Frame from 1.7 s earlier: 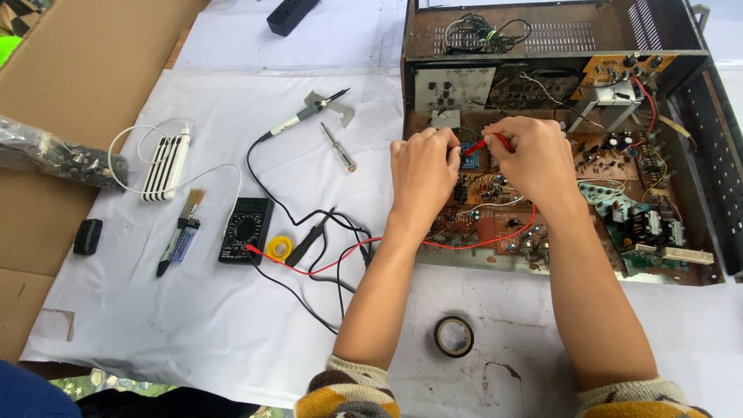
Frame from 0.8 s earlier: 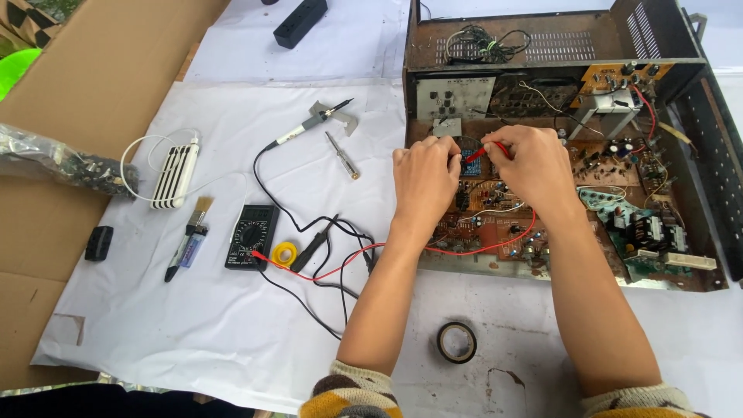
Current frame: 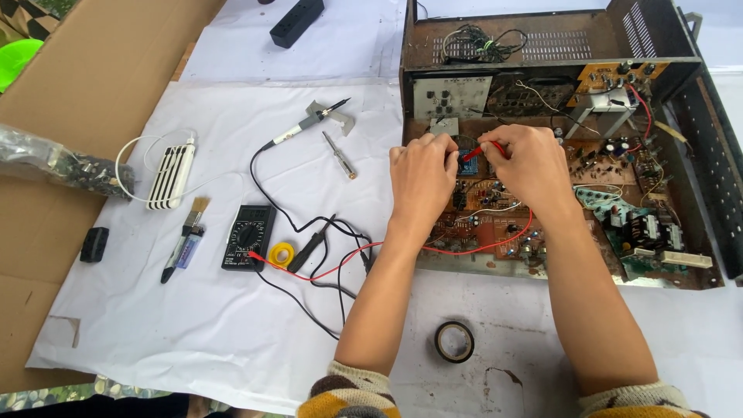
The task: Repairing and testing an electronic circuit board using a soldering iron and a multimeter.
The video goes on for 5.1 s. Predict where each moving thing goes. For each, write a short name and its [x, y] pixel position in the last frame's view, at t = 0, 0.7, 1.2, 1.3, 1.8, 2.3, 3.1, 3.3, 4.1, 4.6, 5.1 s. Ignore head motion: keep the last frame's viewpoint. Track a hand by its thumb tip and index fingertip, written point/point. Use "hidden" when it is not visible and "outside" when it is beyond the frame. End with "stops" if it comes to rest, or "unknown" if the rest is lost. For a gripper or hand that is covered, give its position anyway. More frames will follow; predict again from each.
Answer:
right hand: [492, 150]/[482, 143] [490, 149]/[481, 143] [492, 151]/[482, 144] [491, 151]/[482, 145] [492, 151]/[481, 144] [493, 151]/[482, 143] [490, 152]/[483, 146] [491, 152]/[482, 147] [490, 152]/[482, 145] [482, 155]/[472, 149] [476, 156]/[465, 153]

